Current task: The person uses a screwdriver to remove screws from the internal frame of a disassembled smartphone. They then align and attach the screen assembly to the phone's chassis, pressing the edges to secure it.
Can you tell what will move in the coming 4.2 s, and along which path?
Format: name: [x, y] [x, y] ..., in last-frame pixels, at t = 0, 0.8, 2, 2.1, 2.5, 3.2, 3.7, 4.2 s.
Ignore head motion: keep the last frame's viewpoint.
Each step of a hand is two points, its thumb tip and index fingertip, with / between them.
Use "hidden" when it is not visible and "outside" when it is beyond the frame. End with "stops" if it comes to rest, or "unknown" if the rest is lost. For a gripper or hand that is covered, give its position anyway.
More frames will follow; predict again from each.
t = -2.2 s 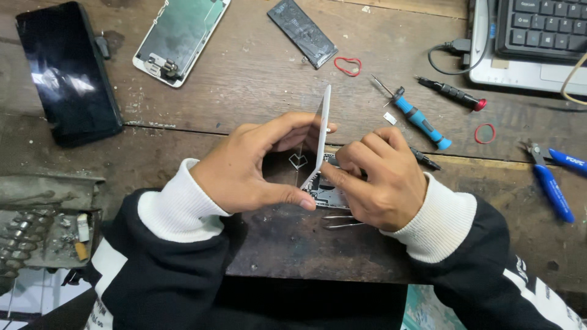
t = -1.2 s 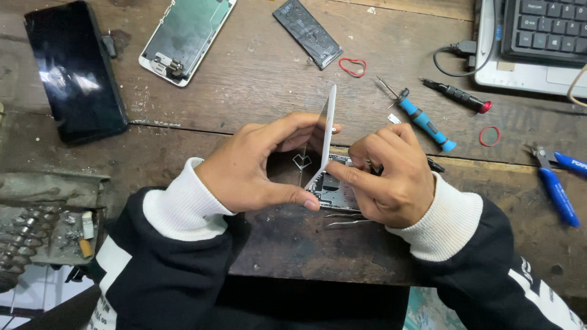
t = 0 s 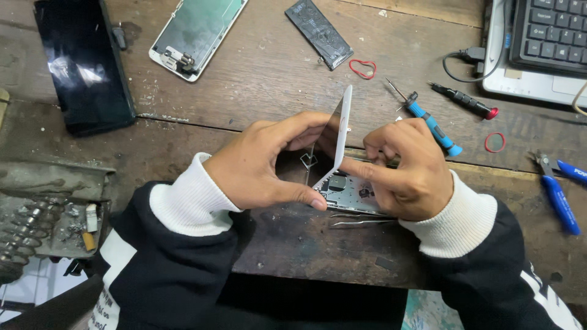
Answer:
left hand: [328, 212]/[346, 127] [326, 213]/[345, 129] [322, 216]/[338, 131] [321, 216]/[339, 129] [320, 215]/[337, 129] stops
right hand: [379, 161]/[340, 167] [378, 160]/[350, 173] [370, 162]/[335, 168] [371, 160]/[334, 167] [368, 159]/[329, 167] [355, 167]/[335, 169] [369, 157]/[330, 168] [364, 165]/[329, 170]

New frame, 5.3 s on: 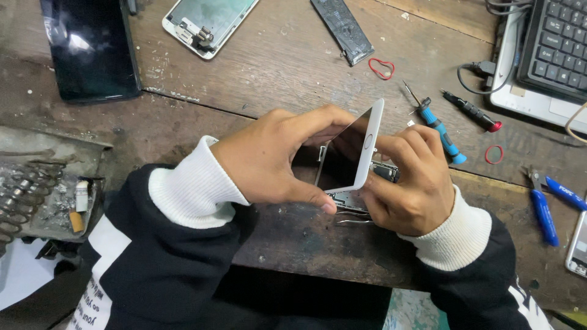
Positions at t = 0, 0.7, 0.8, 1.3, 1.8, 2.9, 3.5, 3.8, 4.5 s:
white phone screen assembly with home button: [351, 149] [349, 146] [346, 135] [321, 131] [330, 142] [328, 131] [328, 122] [328, 125] [326, 129]
open phone chassis with exposed internals: [360, 192] [360, 192] [360, 192] [360, 192] [391, 180] [378, 179] [401, 179] [393, 176] [397, 177]
left hand: [336, 221]/[362, 133] [334, 214]/[359, 130] [335, 209]/[360, 125] [333, 203]/[355, 110] [339, 207]/[357, 120] [351, 191]/[360, 152] [346, 186]/[365, 147] [340, 189]/[361, 140] [339, 191]/[353, 143]
right hand: [366, 171]/[369, 177] [355, 167]/[359, 164] [353, 169]/[353, 162] [359, 165]/[355, 159] [430, 182]/[437, 136] [396, 170]/[374, 153] [424, 183]/[439, 134] [431, 188]/[440, 129] [442, 168]/[435, 128]

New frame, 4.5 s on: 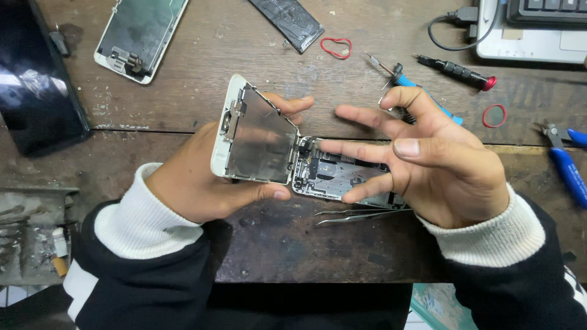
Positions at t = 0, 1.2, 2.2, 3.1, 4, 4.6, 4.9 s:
white phone screen assembly with home button: [255, 136] [291, 133] [314, 148] [324, 151] stops
open phone chassis with exposed internals: [346, 173] [331, 175] [346, 179] [350, 194] [377, 156] [337, 198] [338, 199]
left hand: [289, 198]/[286, 145] [294, 205]/[309, 96] [307, 213]/[319, 107] [314, 211]/[324, 107] stops
right hand: [399, 153]/[383, 108] [354, 158]/[323, 154] [354, 150]/[337, 151] [364, 155]/[361, 166] [349, 160]/[356, 169] [343, 159]/[344, 161] [347, 160]/[344, 158]

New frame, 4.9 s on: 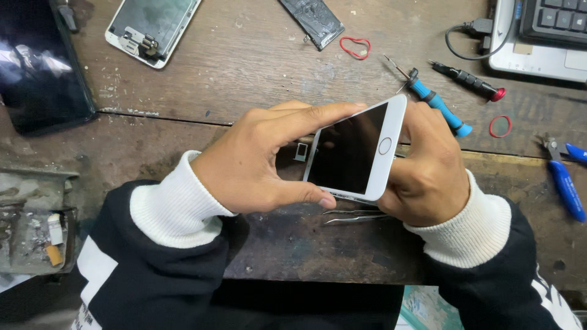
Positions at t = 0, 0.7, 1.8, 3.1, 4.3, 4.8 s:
open phone chassis with exposed internals: [356, 199] [359, 193] [358, 198] [367, 197] [371, 187] [372, 191]
right hand: [367, 160]/[363, 158] [373, 162]/[372, 168] [366, 160]/[362, 160] [372, 154]/[381, 163] [376, 149]/[372, 158] [369, 152]/[369, 157]

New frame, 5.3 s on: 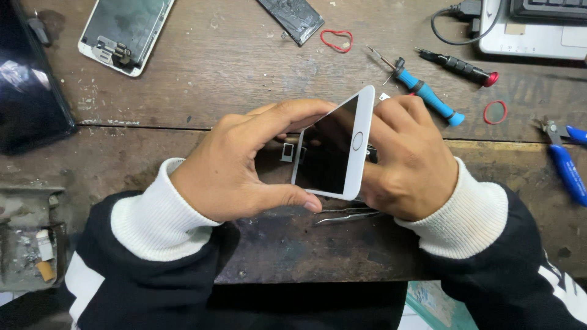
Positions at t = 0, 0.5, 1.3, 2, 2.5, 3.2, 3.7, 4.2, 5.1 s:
open phone chassis with exposed internals: [365, 170] [353, 178] [352, 176] [352, 178] [360, 185] [371, 178] [385, 155] [384, 156] [360, 177]
right hand: [347, 150]/[343, 146] [360, 143]/[349, 150] [380, 145]/[349, 154] [370, 145]/[350, 157] [373, 141]/[367, 159] [340, 168]/[353, 154] [337, 172]/[356, 155] [338, 173]/[354, 154] [377, 141]/[365, 156]

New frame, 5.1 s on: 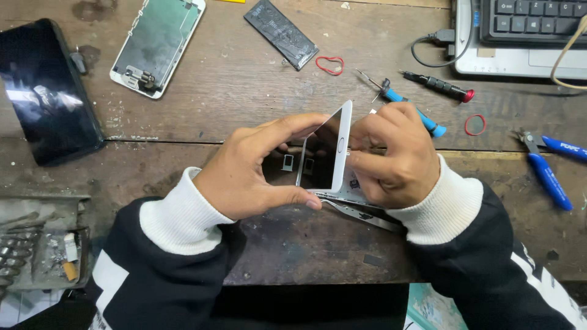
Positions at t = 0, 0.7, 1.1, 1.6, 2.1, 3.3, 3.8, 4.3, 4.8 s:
white phone screen assembly with home button: [326, 151] [330, 158] [330, 158] [331, 161] [332, 155] [329, 154] [329, 154] [324, 157] [326, 164]
open phone chassis with exposed internals: [351, 183] [352, 199] [358, 186] [358, 192] [365, 185] [356, 184] [352, 187] [348, 182] [345, 187]
right hand: [365, 151]/[356, 164] [340, 163]/[340, 168] [376, 155]/[357, 166] [368, 155]/[373, 168] [374, 157]/[379, 172] [374, 152]/[351, 153] [355, 153]/[358, 162] [368, 159]/[333, 148] [349, 163]/[349, 167]

